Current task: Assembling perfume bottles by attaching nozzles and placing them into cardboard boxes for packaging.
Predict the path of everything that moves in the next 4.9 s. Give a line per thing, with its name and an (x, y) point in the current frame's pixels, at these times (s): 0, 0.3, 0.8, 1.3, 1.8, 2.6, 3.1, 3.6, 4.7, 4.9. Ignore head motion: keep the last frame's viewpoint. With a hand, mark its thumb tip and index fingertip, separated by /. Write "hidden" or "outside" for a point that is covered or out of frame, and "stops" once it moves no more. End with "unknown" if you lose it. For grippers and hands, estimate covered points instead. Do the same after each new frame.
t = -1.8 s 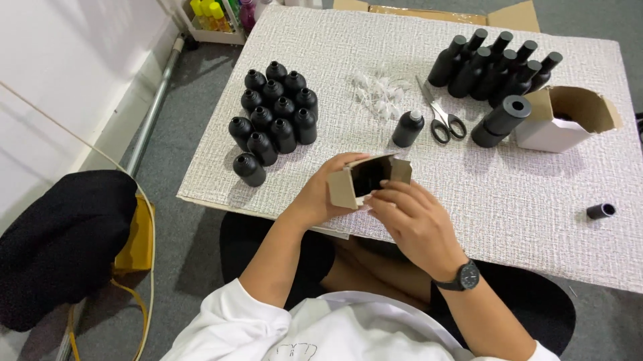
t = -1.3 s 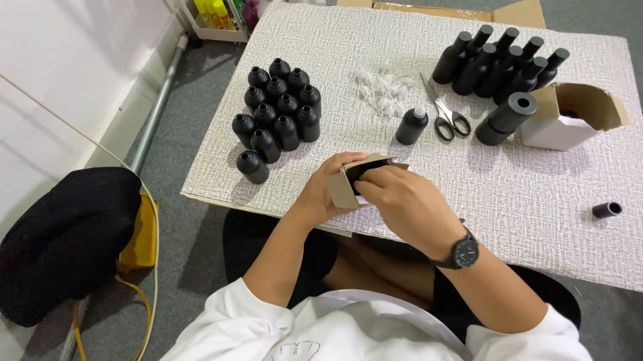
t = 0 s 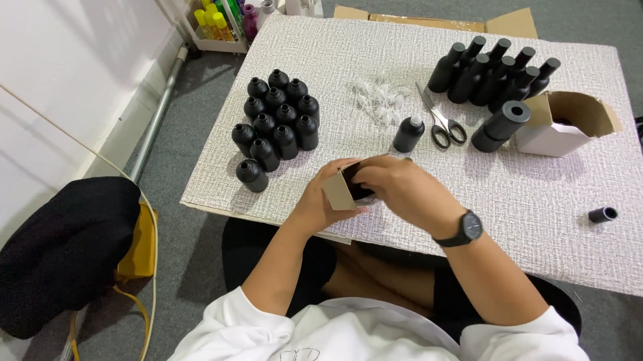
small white cardboard box with open flaps: (352, 185) (358, 180) (347, 171) (354, 183) (345, 186) (343, 181) (345, 180) (342, 179) (356, 168) (357, 168)
small black collar ring: hidden (431, 158) (431, 174) (434, 182) stops
left hand: (370, 213)/(358, 163) (370, 203)/(349, 156) (366, 202)/(342, 156) (364, 202)/(342, 160) (363, 199)/(343, 161) (352, 202)/(332, 158) (361, 199)/(338, 154) (358, 197)/(342, 153) (366, 199)/(341, 153) (364, 201)/(340, 153)
right hand: (369, 185)/(356, 183) (420, 161)/(428, 148) (426, 182)/(424, 169) (423, 165)/(422, 163) (361, 185)/(359, 187) (377, 188)/(361, 171) (364, 176)/(353, 187) (357, 165)/(353, 177) (430, 171)/(425, 167) (432, 150)/(427, 139)

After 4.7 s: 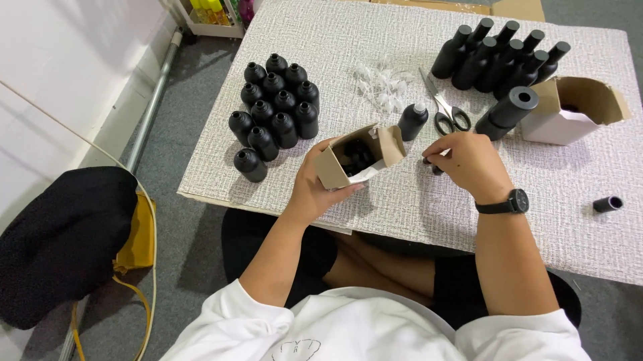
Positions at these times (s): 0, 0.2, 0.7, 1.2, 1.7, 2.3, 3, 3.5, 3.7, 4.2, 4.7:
small white cardboard box with open flaps: (359, 156) (360, 157) (374, 174) (553, 157) (569, 154) stops
black perfume bottle with spray pump: (412, 121) (412, 121) (412, 121) (412, 121) (412, 121) (412, 121) (417, 111) (399, 83) (400, 87) (420, 111) (420, 115)
small black collar ring: (437, 169) (437, 169) (437, 169) (437, 169) (437, 169) (437, 169) (446, 169) (447, 137) (449, 116) (451, 107) (446, 112)
left hand: (369, 189)/(343, 141) (367, 190)/(343, 141) (373, 210)/(358, 150) (366, 205)/(357, 155) (365, 195)/(362, 160) (399, 176)/(387, 118) (432, 123)/(412, 102) (410, 85)/(404, 79) (413, 88)/(406, 75) (442, 124)/(437, 99) (440, 131)/(436, 103)
right hand: (435, 160)/(430, 155) (439, 137)/(434, 126) (384, 200)/(388, 140) (560, 194)/(595, 132) (577, 191)/(616, 131) (573, 178)/outside (448, 162)/(452, 141) (445, 138)/(445, 128) (446, 115)/(447, 103) (447, 102)/(446, 88) (445, 106)/(443, 101)

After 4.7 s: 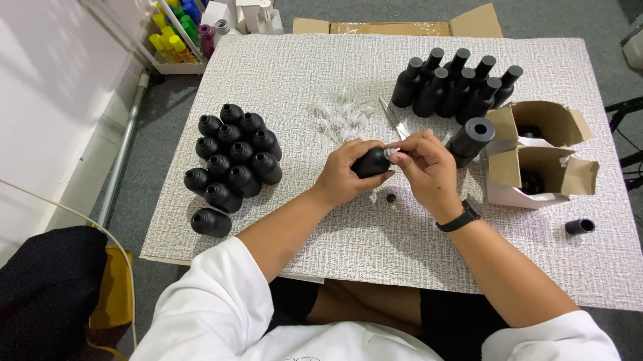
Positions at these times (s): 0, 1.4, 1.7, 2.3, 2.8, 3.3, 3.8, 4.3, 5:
black perfume bottle with spray pump: (372, 161) (360, 150) (361, 152) (363, 155) (369, 166) (369, 171) (371, 172) (370, 168) (355, 141)
small black collar ring: (400, 152) (383, 148) (389, 145) (394, 147) (398, 147) (395, 161) (394, 163) (392, 155) (373, 120)
left hand: (393, 176)/(386, 149) (380, 155)/(374, 131) (382, 159)/(374, 135) (385, 162)/(377, 136) (388, 177)/(385, 150) (386, 184)/(386, 158) (387, 184)/(377, 155) (385, 177)/(379, 146) (372, 145)/(355, 129)
right hand: (394, 153)/(393, 146) (388, 153)/(380, 148) (390, 153)/(383, 147) (398, 148)/(403, 148) (402, 150)/(408, 145) (400, 162)/(397, 152) (398, 163)/(394, 152) (392, 162)/(392, 148) (453, 151)/(458, 128)

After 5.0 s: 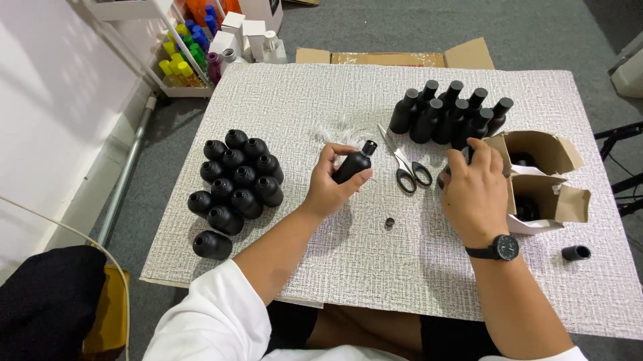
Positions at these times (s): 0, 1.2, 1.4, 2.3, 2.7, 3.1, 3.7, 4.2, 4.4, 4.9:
black perfume bottle with spray pump: (353, 166) (353, 166) (353, 169) (348, 174) (347, 179) stops
small black collar ring: (369, 147) (384, 159) (385, 162) (375, 173) (373, 181) hidden hidden hidden hidden hidden
black cylindrical collar pressing tool: (460, 163) (419, 161) (422, 162) (410, 174) (408, 181) (408, 181) (406, 181) (403, 187) (404, 182) (402, 190)
left hand: (369, 170)/(352, 155) (376, 176)/(360, 154) (376, 179)/(361, 155) (367, 174)/(353, 162) (367, 183)/(353, 169) stops
right hand: (446, 176)/(450, 154) (447, 147)/(435, 142) (447, 150)/(437, 141) (394, 192)/(405, 156) (394, 198)/(405, 168) (392, 195)/(406, 169) (396, 185)/(407, 170) (396, 184)/(403, 176) (394, 180)/(404, 170) (396, 187)/(402, 182)

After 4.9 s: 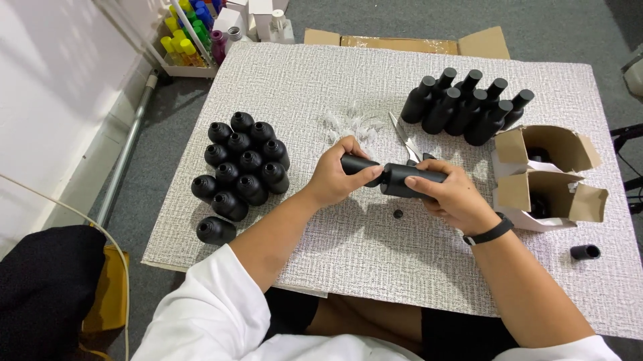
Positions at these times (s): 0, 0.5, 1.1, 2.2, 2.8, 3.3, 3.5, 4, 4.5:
black perfume bottle with spray pump: (362, 169) (364, 171) (364, 172) (373, 175) (367, 175) (366, 175) (370, 180) (367, 177) (366, 177)
black cylindrical collar pressing tool: (416, 182) (420, 179) (418, 177) (434, 170) (424, 173) stops
left hand: (381, 170)/(363, 162) (385, 171)/(363, 164) (383, 171)/(363, 164) (388, 182)/(377, 172) (382, 172)/(372, 173) (377, 164)/(371, 174) (384, 175)/(373, 177) (379, 169)/(373, 175) (382, 172)/(377, 171)
right hand: (409, 178)/(415, 174) (414, 176)/(422, 170) (414, 173)/(420, 172) (433, 153)/(437, 157) (427, 150)/(430, 161) stops

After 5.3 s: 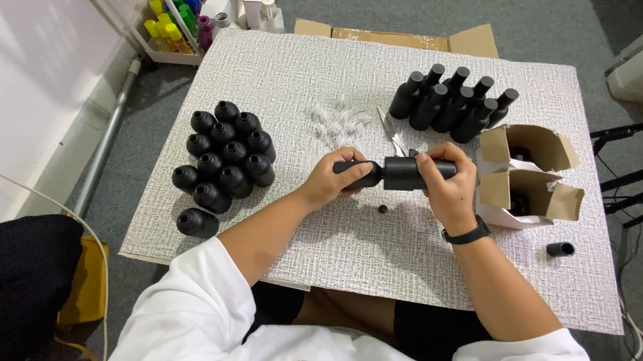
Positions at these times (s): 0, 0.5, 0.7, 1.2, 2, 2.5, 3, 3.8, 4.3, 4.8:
black cylindrical collar pressing tool: (418, 172) (417, 177) (416, 173) (417, 177) (427, 164) (423, 168) (416, 172) (411, 170) (420, 167) (467, 151)
left hand: (367, 163)/(365, 171) (375, 175)/(370, 171) (370, 165)/(367, 168) (378, 175)/(371, 172) (381, 185)/(376, 142) (372, 172)/(372, 168) (364, 159)/(364, 165) (367, 162)/(362, 167) (372, 186)/(373, 156) (373, 184)/(365, 148)
right hand: (421, 152)/(424, 162) (419, 153)/(424, 170) (422, 149)/(424, 164) (417, 151)/(421, 165) (433, 142)/(434, 153) (431, 146)/(429, 154) (424, 150)/(420, 161) (418, 147)/(418, 160) (427, 143)/(425, 150) (475, 142)/(504, 138)

